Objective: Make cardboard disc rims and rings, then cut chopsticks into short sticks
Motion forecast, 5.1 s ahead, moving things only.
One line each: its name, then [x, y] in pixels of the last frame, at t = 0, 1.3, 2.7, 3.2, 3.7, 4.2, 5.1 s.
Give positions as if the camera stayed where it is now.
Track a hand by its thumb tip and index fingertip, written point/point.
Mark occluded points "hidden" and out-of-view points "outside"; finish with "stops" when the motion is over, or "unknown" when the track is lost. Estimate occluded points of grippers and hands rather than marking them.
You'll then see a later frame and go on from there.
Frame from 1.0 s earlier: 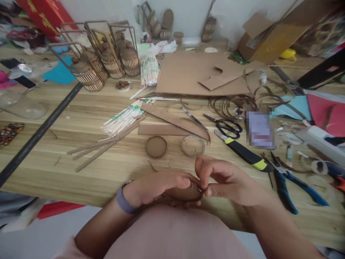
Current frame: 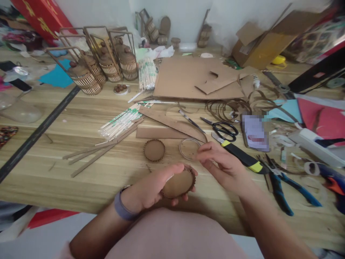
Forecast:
large rimmed cardboard disc: [178, 183] [171, 175] [181, 177] [180, 174] [181, 171] [182, 177] [187, 186]
black scissors: [220, 128] [223, 170] [212, 178] [214, 178] [216, 167] [218, 165] [218, 165]
left hand: [185, 165]/[196, 179] [181, 155]/[186, 153] [208, 205]/[193, 155] [202, 191]/[191, 155] [190, 174]/[194, 158] [192, 182]/[198, 164] [193, 193]/[199, 164]
right hand: [202, 158]/[192, 160] [210, 175]/[210, 155] [213, 178]/[213, 167] [213, 179]/[211, 170] [219, 171]/[216, 161] [196, 173]/[196, 173] [203, 181]/[200, 178]

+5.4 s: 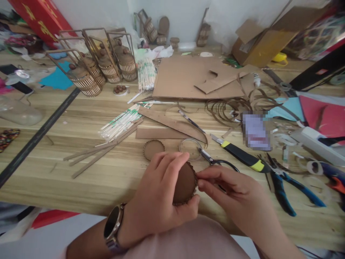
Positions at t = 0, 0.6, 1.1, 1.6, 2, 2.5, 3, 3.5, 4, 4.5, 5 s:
large rimmed cardboard disc: [183, 184] [185, 186] [182, 184] [175, 170] stops
black scissors: [217, 163] [217, 163] [217, 163] [215, 168] [209, 177] [202, 181] [200, 185] [222, 161] [216, 123] stops
left hand: [191, 191]/[192, 155] [192, 192]/[192, 159] [190, 190]/[188, 156] [190, 195]/[185, 163] [180, 168]/[180, 157] [177, 166]/[179, 172] [183, 171]/[183, 177] [170, 153]/[169, 160] [177, 163]/[172, 167] [181, 167]/[171, 162] [177, 163]/[179, 163]
right hand: [199, 179]/[194, 181] [199, 179]/[198, 182] [197, 178]/[180, 163] [222, 173]/[220, 163] [213, 182]/[210, 166] [202, 186]/[196, 169] [202, 187]/[193, 174] [219, 163]/[221, 148] [217, 124]/[218, 118] [183, 161]/[178, 161] [182, 160]/[179, 160]

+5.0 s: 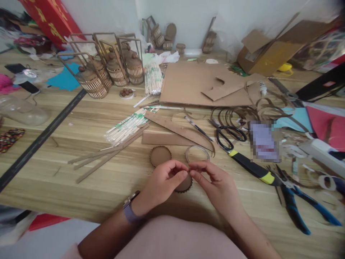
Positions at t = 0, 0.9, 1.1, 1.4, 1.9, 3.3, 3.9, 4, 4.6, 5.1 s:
left hand: [186, 172]/[188, 172] [192, 178]/[200, 165] [196, 183]/[200, 168] [191, 174]/[191, 158] [192, 183]/[191, 182] [158, 169]/[160, 167] [154, 180]/[153, 181] [154, 184]/[153, 188] [192, 180]/[190, 177] [197, 165]/[193, 167]
right hand: [191, 170]/[188, 169] [200, 166]/[197, 166] [200, 169]/[199, 173] [218, 206]/[216, 215] outside [255, 171]/[253, 165] [200, 176]/[195, 172] [194, 186]/[187, 180] [272, 178]/[262, 175] [283, 166]/[277, 160]

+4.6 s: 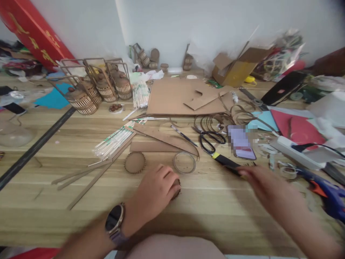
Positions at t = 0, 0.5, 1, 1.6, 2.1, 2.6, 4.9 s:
large rimmed cardboard disc: [172, 189] [172, 189] [172, 189] [172, 189] [172, 189] [172, 189] [173, 172]
thin metal ring: [184, 163] [187, 162] [168, 120] [169, 122] [179, 122] hidden [177, 135]
thin curved cardboard strip: [192, 143] [192, 143] hidden hidden hidden [200, 127] hidden
thin curved cardboard strip: hidden hidden hidden hidden [149, 105] [174, 121] hidden
left hand: [179, 185]/[177, 182] [184, 170]/[181, 173] [167, 127]/[166, 129] [162, 124]/[159, 120] [142, 110]/[145, 108] [185, 130]/[185, 137] [177, 185]/[176, 159]
right hand: [245, 174]/[240, 172] [254, 162]/[251, 158] [194, 147]/[195, 148] [175, 126]/[176, 122] [187, 123]/[190, 127] [190, 126]/[193, 135] unknown

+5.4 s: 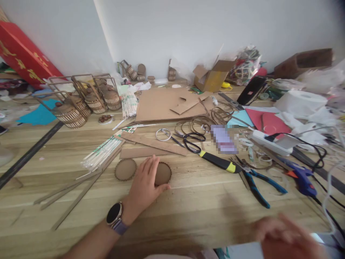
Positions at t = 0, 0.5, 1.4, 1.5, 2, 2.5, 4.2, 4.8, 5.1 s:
large rimmed cardboard disc: [161, 174] [157, 172] [114, 168] [105, 171] [109, 186] [106, 193] [87, 188] stops
pair of wide cardboard strips: [151, 146] [151, 146] [146, 147] [144, 147] [170, 137] [165, 97] [163, 106] stops
bundle of wrapped chopsticks: [102, 153] [102, 153] [102, 153] [102, 153] [102, 153] [102, 153] [114, 141] [119, 136] [120, 134]
left hand: [170, 184]/[160, 157] [160, 181]/[160, 160] [122, 173]/[119, 167] [113, 176]/[111, 171] [113, 192]/[115, 177] [106, 203]/[114, 178] [110, 153]/[106, 150] unknown

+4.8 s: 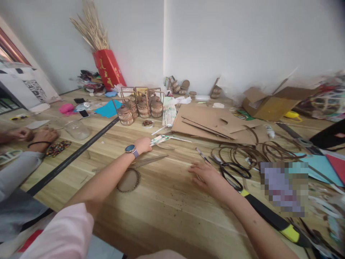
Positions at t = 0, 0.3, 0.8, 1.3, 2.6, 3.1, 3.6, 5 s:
bundle of wrapped chopsticks: [155, 142] [156, 140] [141, 140] [206, 174] [176, 169] [180, 158] [172, 151] [164, 159]
single wrapped chopstick pair: hidden hidden hidden hidden hidden [196, 149] [224, 162] [213, 184]
right hand: [192, 178]/[186, 173] [184, 181]/[180, 177] [186, 199]/[179, 195] [198, 168]/[190, 165] [188, 145]/[185, 145] [194, 145]/[192, 145] [228, 151]/[223, 154] [234, 174]/[216, 176]

